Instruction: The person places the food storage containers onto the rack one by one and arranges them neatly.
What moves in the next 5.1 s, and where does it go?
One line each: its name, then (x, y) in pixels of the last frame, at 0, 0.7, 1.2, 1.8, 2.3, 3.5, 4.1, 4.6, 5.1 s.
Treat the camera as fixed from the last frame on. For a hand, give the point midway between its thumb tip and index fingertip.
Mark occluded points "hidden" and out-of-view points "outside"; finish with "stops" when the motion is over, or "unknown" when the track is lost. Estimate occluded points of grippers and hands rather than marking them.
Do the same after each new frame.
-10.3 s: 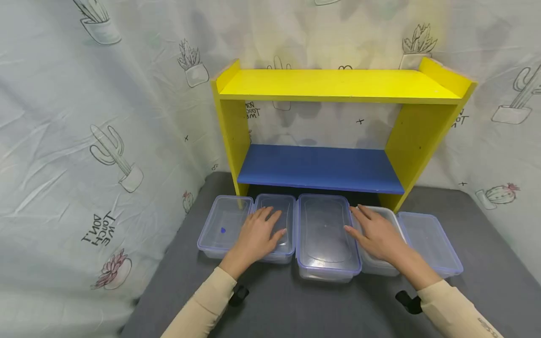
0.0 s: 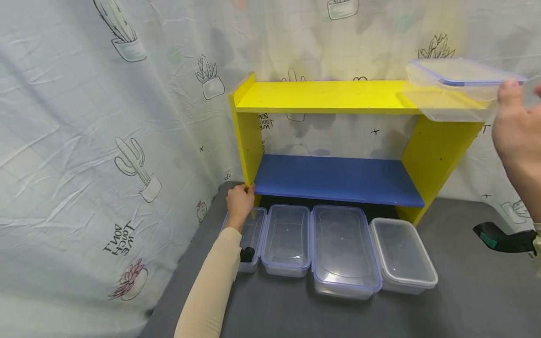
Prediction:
clear container with blue-trimmed lid: hidden (453, 86) (442, 82) (434, 79) stops

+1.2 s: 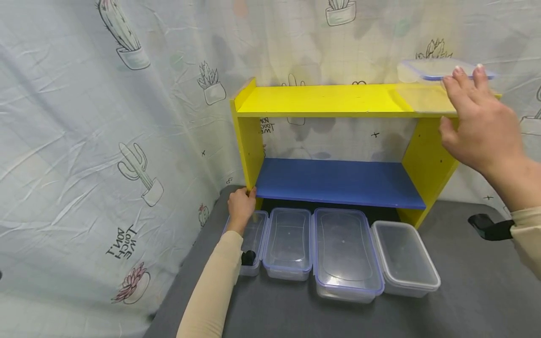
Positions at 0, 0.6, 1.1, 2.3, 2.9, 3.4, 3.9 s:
right hand: (452, 92) (448, 86) (467, 93) (435, 181) (431, 209) (426, 224) (420, 233)

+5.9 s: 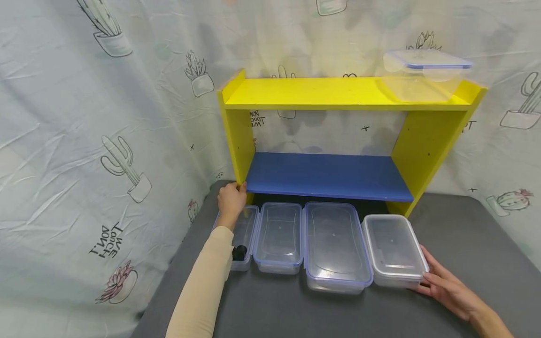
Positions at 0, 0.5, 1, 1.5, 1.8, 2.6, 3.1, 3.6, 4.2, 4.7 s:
clear container with white-rimmed lid: (394, 251) (397, 250) (400, 249) (405, 241) (403, 237) (393, 217) (390, 202) (392, 184) (388, 163) (385, 144)

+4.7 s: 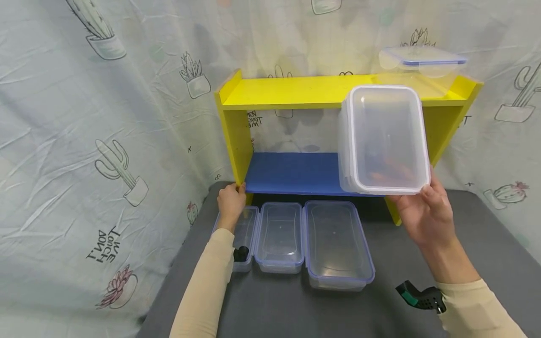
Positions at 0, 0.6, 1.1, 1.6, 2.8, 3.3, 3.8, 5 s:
clear container with white-rimmed lid: (385, 141) (374, 122) (369, 108) (369, 94) (364, 83) (343, 80) (344, 77) (346, 73)
right hand: (414, 166) (405, 142) (402, 119) (411, 91) (397, 70) (371, 54) (370, 49) (353, 86)

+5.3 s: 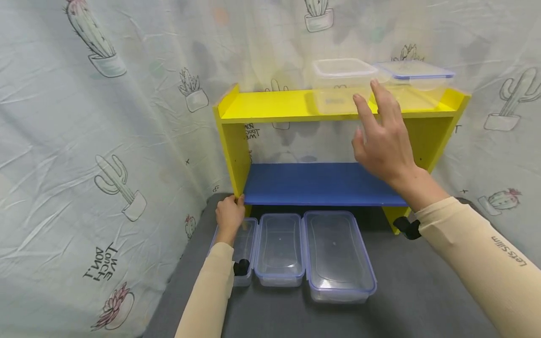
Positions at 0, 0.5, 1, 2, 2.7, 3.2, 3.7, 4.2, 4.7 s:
large clear container with blue-rimmed lid: (339, 256) (339, 256) (339, 256) (339, 256) (342, 255) (343, 255) (345, 257) (347, 259) (353, 257)
right hand: (357, 111) (365, 181) (363, 211) (360, 258) (361, 272) (370, 271) (373, 273) (378, 277) (385, 277)

